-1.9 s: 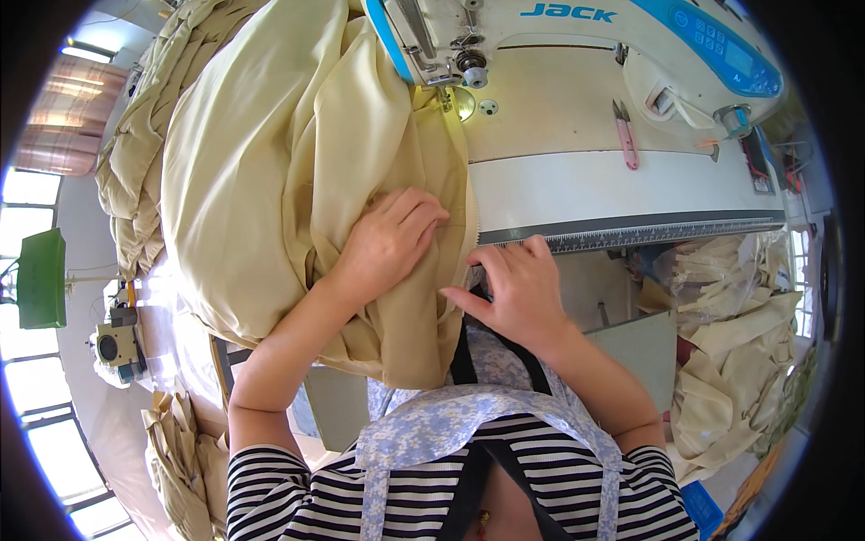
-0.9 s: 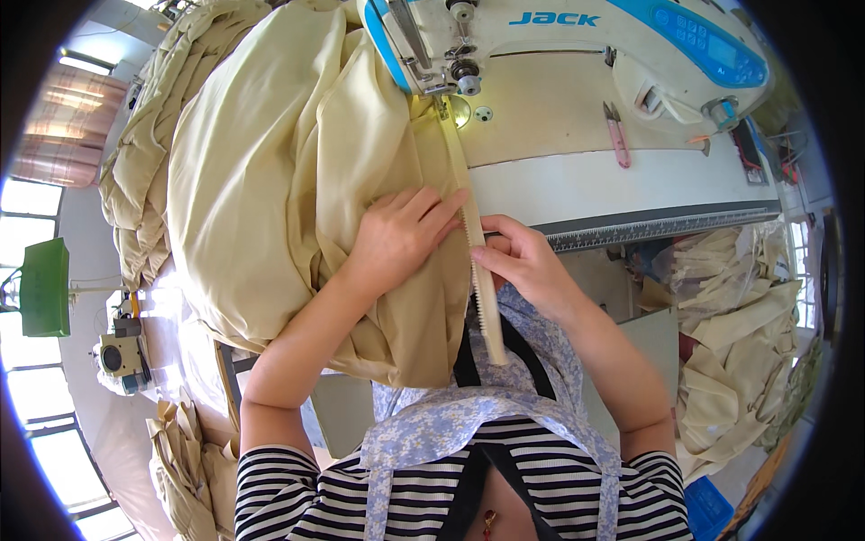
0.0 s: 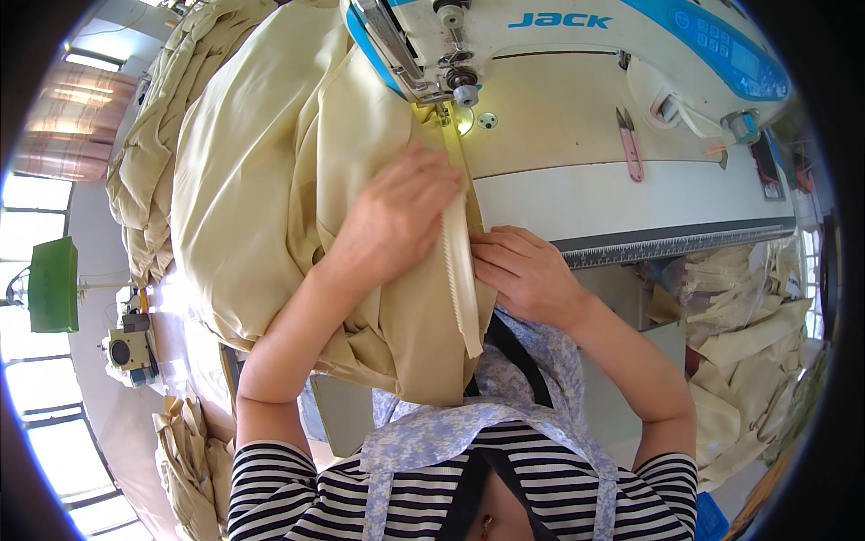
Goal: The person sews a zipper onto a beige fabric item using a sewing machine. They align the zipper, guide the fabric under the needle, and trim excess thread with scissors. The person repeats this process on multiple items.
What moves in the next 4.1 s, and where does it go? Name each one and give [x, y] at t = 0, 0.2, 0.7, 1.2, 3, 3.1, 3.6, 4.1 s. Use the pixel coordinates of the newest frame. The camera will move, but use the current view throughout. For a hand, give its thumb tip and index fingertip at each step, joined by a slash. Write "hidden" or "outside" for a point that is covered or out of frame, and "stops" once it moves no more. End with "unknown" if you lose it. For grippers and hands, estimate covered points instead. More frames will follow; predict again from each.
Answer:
beige fabric garment with white lining: [324, 196] [322, 199] [316, 196] [323, 189] [319, 182] [319, 181] [310, 171] [284, 189]
beige zipper: [458, 243] [464, 236] [465, 229] [457, 221] [453, 200] [456, 198] [448, 174] [465, 177]
left hand: [435, 209]/[455, 184] [436, 232]/[460, 208] [436, 233]/[460, 204] [429, 243]/[447, 216] [432, 192]/[444, 175] [434, 193]/[444, 177] [434, 166]/[440, 150] [203, 262]/[193, 278]
right hand: [486, 281]/[466, 258] [483, 283]/[466, 262] [483, 278]/[469, 259] [475, 285]/[461, 265] [474, 275]/[470, 262] [472, 274]/[470, 262] [470, 235]/[464, 223] [453, 299]/[455, 287]

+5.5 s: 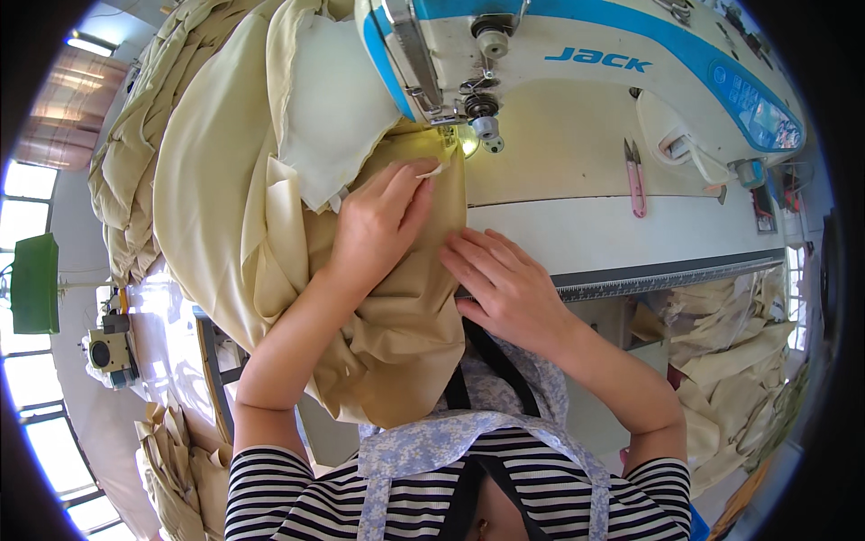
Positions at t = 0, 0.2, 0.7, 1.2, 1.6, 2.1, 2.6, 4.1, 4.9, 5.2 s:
beige fabric garment with white lining: [308, 223] [310, 218] [304, 223] [306, 211] [306, 216] [312, 225] [311, 225] [312, 217] [308, 211] [310, 199]
beige zipper: [439, 168] [444, 164] [455, 169] [461, 172] [460, 183] [460, 174] [461, 174] [459, 168] [458, 163] [459, 160]
left hand: [425, 186]/[433, 169] [430, 184]/[441, 166] [439, 226]/[448, 205] [441, 203]/[456, 182] [430, 209]/[456, 180] [427, 225]/[452, 190] [429, 226]/[458, 194] [430, 225]/[458, 195] [428, 213]/[453, 187] [430, 189]/[450, 169]
right hand: [465, 293]/[451, 259] [472, 284]/[458, 261] [481, 286]/[468, 266] [486, 266]/[472, 247] [481, 263]/[468, 246] [474, 222]/[472, 210] [476, 209]/[481, 207] [474, 190]/[480, 185] [489, 197]/[478, 192] [487, 174]/[475, 172]

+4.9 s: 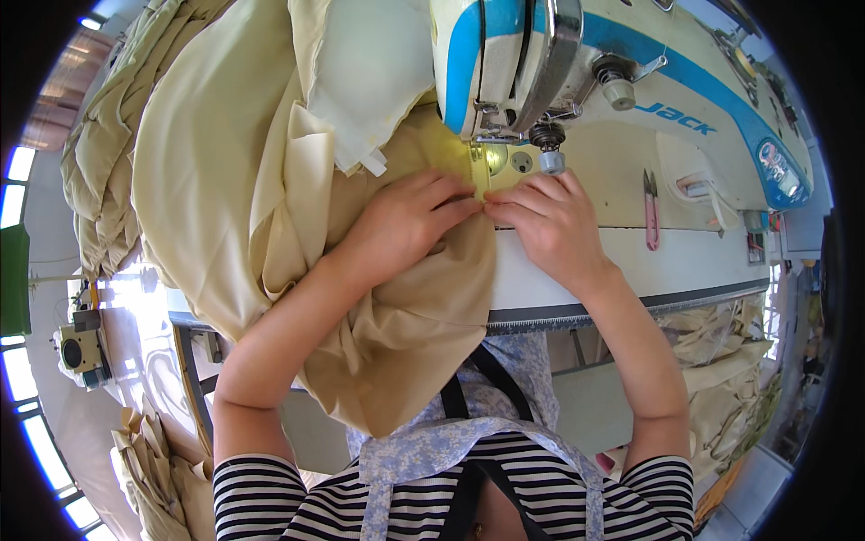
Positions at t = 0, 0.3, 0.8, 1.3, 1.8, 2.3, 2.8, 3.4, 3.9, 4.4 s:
beige fabric garment with white lining: [308, 216] [310, 202] [311, 197] [309, 193] [309, 194] [313, 169] [298, 162] [261, 177] [188, 180] [258, 196]
pink thread snips: [651, 211] [651, 211] [651, 211] [651, 211] [651, 211] [651, 211] [680, 223] [712, 244] stops
left hand: [442, 226]/[473, 202] [445, 200]/[470, 181] [437, 177]/[469, 161] [440, 175]/[467, 159] [439, 174]/[461, 161] [436, 179]/[459, 161] [401, 209]/[429, 186] [290, 319]/[295, 290] [59, 372]/[63, 354] outside
right hand: [509, 216]/[498, 209] [508, 190]/[495, 186] [510, 169]/[493, 166] [517, 168]/[496, 159] [517, 164]/[494, 154] [527, 179]/[520, 164] [678, 236]/[680, 225] [533, 273]/[519, 242] [323, 183]/[315, 162] [446, 380]/[446, 359]

